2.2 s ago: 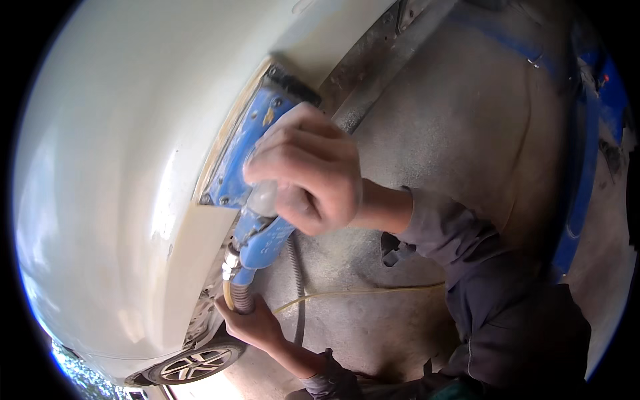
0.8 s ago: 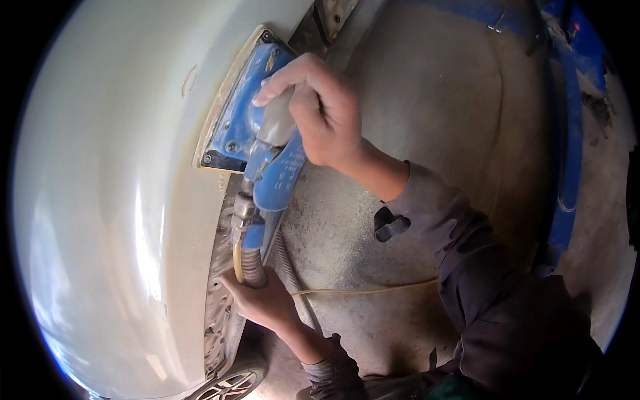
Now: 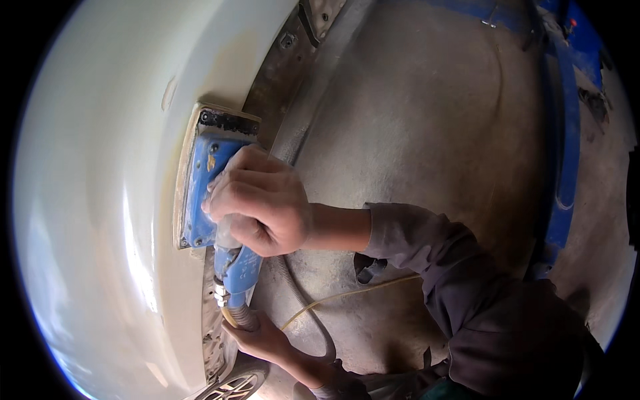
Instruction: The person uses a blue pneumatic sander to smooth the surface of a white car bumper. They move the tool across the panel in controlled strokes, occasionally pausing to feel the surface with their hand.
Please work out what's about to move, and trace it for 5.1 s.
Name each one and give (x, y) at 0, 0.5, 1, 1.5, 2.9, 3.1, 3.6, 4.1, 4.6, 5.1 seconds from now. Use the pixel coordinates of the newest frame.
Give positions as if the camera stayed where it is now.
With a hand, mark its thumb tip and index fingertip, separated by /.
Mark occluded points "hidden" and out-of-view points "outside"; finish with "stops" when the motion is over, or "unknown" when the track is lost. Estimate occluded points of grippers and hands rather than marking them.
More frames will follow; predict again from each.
blue pneumatic sander with hose: (215, 190) (244, 93) (207, 189) (265, 42) (269, 18) (276, 11) (243, 64) (225, 106) (257, 55) (244, 70)
left hand: (251, 316)/(228, 313) (260, 259)/(239, 256) (242, 317)/(219, 314) (262, 210)/(240, 208) (272, 188)/(242, 183) (267, 172)/(239, 165) (254, 232)/(228, 233) (257, 267)/(237, 266) (267, 228)/(241, 226) (264, 236)/(242, 234)
right hand: (231, 205)/(224, 215) (288, 25)/(266, 35) (215, 199)/(207, 209) outside outside outside outside/(284, 6) (267, 47)/(245, 63) outside/(292, 3) (304, 3)/(277, 13)

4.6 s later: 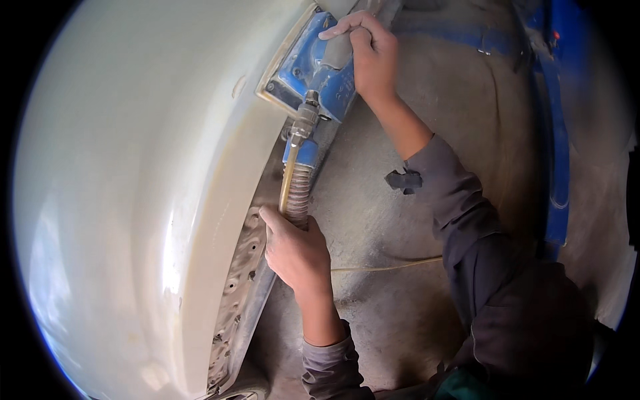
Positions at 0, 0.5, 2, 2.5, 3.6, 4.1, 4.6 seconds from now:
blue pneumatic sander with hose: (310, 68) (299, 78) (245, 185) (296, 95) (275, 130) (217, 280) (270, 146)
left hand: (299, 218)/(277, 213) (295, 227)/(276, 222) (266, 324)/(249, 319) (290, 238)/(270, 237) (282, 259)/(261, 256) (247, 364)/(230, 365) (280, 268)/(263, 269)
right hand: (354, 29)/(337, 33) (346, 34)/(327, 38) (270, 187)/(252, 193) (339, 52)/(319, 55) (329, 68)/(306, 75) (223, 326)/(223, 327) (319, 93)/(296, 99)

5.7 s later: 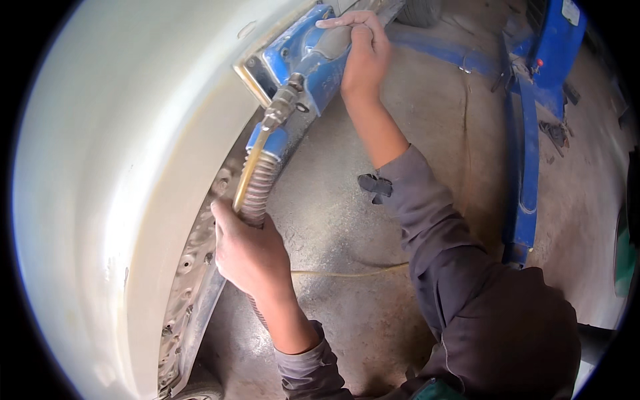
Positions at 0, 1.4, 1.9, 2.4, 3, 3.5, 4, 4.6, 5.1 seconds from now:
blue pneumatic sander with hose: (298, 60) (202, 221) (293, 79) (169, 333) (166, 325) (166, 380) (157, 391) (156, 393) (158, 336)
left hand: (252, 217)/(232, 211) (220, 347)/(202, 347) (271, 222)/(254, 223) (201, 385)/(194, 391) (196, 356)/(188, 363) outside outside outside (183, 384)/(173, 386)
right hand: (356, 25)/(339, 23) (222, 237)/(211, 247) (357, 38)/(339, 35) (175, 358)/(171, 358) (196, 284)/(185, 270) outside outside/(167, 394) outside (165, 356)/(159, 359)

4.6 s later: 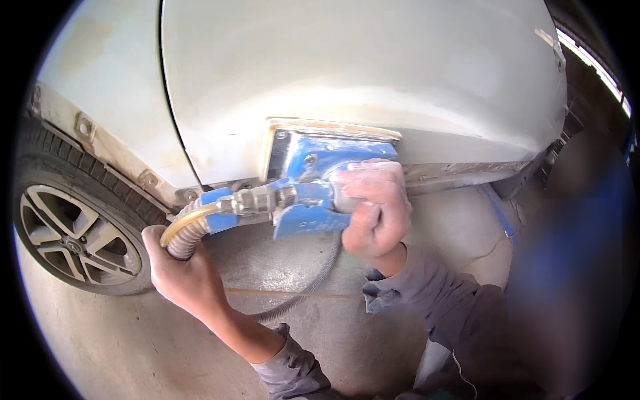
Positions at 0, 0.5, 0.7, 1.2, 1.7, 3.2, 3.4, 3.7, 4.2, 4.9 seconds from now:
blue pneumatic sander with hose: (325, 168) (424, 160) (483, 168) (471, 153) (386, 152) (489, 166) (453, 152) (442, 147) (488, 168) (319, 152)
left hand: (187, 236)/(172, 235) (311, 214)/(303, 201) (412, 196)/(414, 190) (364, 196)/(365, 191) (249, 229)/(231, 225) (428, 206)/(431, 198) (396, 214)/(395, 195) (419, 217)/(393, 201) (486, 198)/(468, 185) (309, 226)/(280, 209)
right hand: (367, 193)/(350, 188) (453, 173)/(451, 168) (498, 175)/(491, 168) (494, 159)/(486, 150) (423, 159)/(417, 154) (506, 177)/(506, 171) (490, 173)/(492, 168) (480, 171)/(487, 171) (503, 173)/(501, 168) (310, 209)/(314, 202)

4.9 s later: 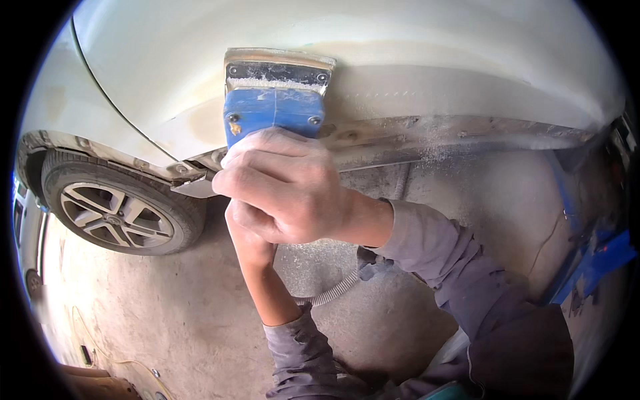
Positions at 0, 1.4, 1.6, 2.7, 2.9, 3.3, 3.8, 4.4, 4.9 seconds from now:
blue pneumatic sander with hose: (275, 115) (268, 113) (217, 119) (265, 113) (199, 116) (364, 117) (392, 124) (371, 96) (286, 76)
left hand: (278, 197)/(263, 177) (303, 188)/(288, 175) (246, 195)/(247, 184) (299, 185)/(286, 179) (218, 186)/(227, 168) (386, 188)/(355, 177) (410, 193)/(375, 181) (377, 181)/(353, 170) (277, 166)/(263, 150)
right hand: (245, 186)/(232, 182) (255, 156)/(233, 159) (201, 170)/(183, 171) (257, 144)/(236, 147) (179, 175)/(163, 178) (379, 148)/(357, 142) (410, 150)/(395, 141) (374, 144)/(360, 139) (270, 152)/(262, 150)

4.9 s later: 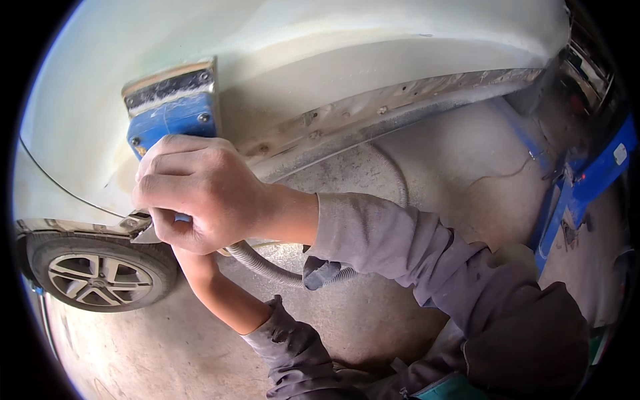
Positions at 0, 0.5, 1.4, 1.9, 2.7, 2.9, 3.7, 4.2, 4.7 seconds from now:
blue pneumatic sander with hose: (175, 125) (251, 144) (123, 177) (140, 156) (148, 117) (272, 108) (374, 102) (275, 82) (318, 51)
left hand: (198, 202)/(186, 190) (282, 206)/(264, 202) (158, 233)/(169, 225) (173, 222)/(184, 219) (173, 203)/(170, 189) (299, 180)/(278, 178) (393, 159)/(357, 162) (288, 170)/(255, 149) (333, 145)/(300, 137)
right hand: (169, 200)/(158, 203) (247, 192)/(238, 188) (122, 234)/(113, 238) (133, 215)/(122, 218) (135, 195)/(131, 195) (275, 151)/(258, 149) (395, 118)/(384, 114) (280, 136)/(283, 134) (325, 98)/(329, 87)

